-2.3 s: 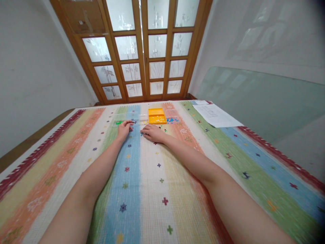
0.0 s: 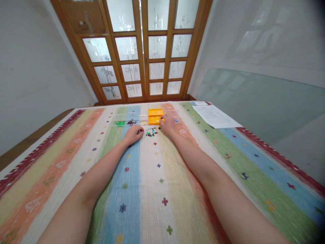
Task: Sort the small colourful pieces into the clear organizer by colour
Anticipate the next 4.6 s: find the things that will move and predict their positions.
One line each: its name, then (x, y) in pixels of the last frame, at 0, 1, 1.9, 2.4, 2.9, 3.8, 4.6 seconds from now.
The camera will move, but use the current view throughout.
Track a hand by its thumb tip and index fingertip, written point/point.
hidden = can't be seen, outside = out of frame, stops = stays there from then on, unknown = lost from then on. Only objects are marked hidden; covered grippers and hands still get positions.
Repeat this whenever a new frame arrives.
small dark red piece: (139, 131) (135, 126) hidden hidden hidden hidden hidden
small green piece: hidden hidden (145, 134) (137, 132) (136, 131) (118, 122) hidden
left hand: (142, 133)/(144, 133) (136, 129)/(138, 126) (144, 135)/(149, 134) (140, 133)/(141, 133) (140, 133)/(142, 133) (118, 122)/(119, 121) (136, 128)/(138, 126)
right hand: (162, 119)/(160, 119) (156, 124)/(155, 125) (151, 128)/(150, 128) (151, 128)/(150, 129) (146, 132)/(144, 132) (142, 138)/(139, 138) (156, 120)/(153, 119)

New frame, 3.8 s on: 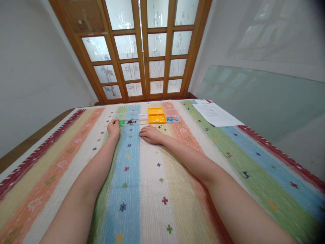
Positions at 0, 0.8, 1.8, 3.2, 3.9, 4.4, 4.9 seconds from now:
small green piece: hidden hidden hidden (132, 127) (125, 121) (120, 122) hidden
left hand: (118, 122)/(119, 120) (136, 128)/(139, 126) (142, 131)/(146, 132) (135, 129)/(136, 129) (127, 122)/(128, 122) (120, 121)/(118, 117) (145, 135)/(147, 135)
right hand: (142, 137)/(139, 138) (156, 118)/(153, 118) (166, 116)/(164, 118) (153, 123)/(151, 124) (158, 121)/(156, 119) stops

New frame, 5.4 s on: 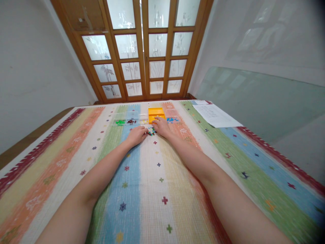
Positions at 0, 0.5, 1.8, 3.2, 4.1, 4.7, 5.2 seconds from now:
left hand: (146, 134)/(148, 135) (134, 126)/(135, 126) (136, 127)/(138, 125) (146, 134)/(147, 135) (127, 121)/(128, 122) (143, 130)/(144, 131) (141, 129)/(142, 130)
right hand: (154, 124)/(152, 123) (146, 133)/(146, 134) unknown

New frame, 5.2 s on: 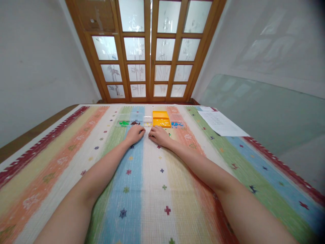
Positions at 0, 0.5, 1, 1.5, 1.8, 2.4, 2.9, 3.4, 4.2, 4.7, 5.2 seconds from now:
left hand: (144, 131)/(145, 133) (150, 136)/(153, 135) (150, 137)/(151, 138) (138, 126)/(140, 125) (133, 124)/(135, 122) (150, 136)/(155, 136) (150, 136)/(155, 136) (151, 136)/(155, 136) (131, 124)/(135, 121) (144, 128)/(146, 126) (149, 125)/(148, 127)
right hand: (149, 138)/(149, 137) (172, 121)/(171, 121) (171, 122)/(169, 122) (158, 131)/(157, 132) (155, 135)/(154, 135) (156, 132)/(155, 133) (157, 131)/(156, 132) (157, 133)/(155, 134) (153, 137)/(151, 139) (161, 125)/(158, 123) (161, 127)/(159, 126)

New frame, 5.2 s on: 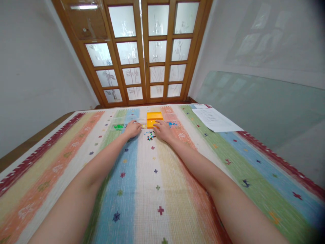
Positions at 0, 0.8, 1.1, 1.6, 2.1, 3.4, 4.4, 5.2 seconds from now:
small dark red piece: hidden hidden hidden hidden hidden hidden (146, 140) (131, 133)
left hand: (143, 127)/(143, 129) (137, 125)/(139, 125) (121, 124)/(125, 124) (128, 127)/(130, 126) (139, 133)/(141, 132) (142, 138)/(145, 137) (146, 142)/(149, 141) (135, 133)/(136, 133)
right hand: (155, 128)/(153, 127) (155, 128)/(153, 128) (148, 134)/(146, 134) (146, 138)/(144, 139) (146, 138)/(144, 138) (149, 133)/(146, 134) (174, 116)/(170, 117) (169, 119)/(166, 122)

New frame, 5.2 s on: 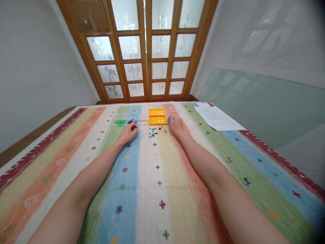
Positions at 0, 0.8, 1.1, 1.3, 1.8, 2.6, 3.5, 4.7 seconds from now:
left hand: (137, 129)/(138, 129) (134, 123)/(134, 119) (140, 129)/(143, 127) (148, 134)/(152, 133) (146, 136)/(147, 137) (141, 129)/(142, 127) (142, 132)/(145, 132) (143, 132)/(146, 132)
right hand: (172, 115)/(168, 119) (163, 119)/(163, 124) (158, 122)/(159, 127) (158, 122)/(159, 126) (158, 122)/(159, 127) (158, 123)/(159, 128) (151, 134)/(152, 138) (149, 134)/(149, 137)

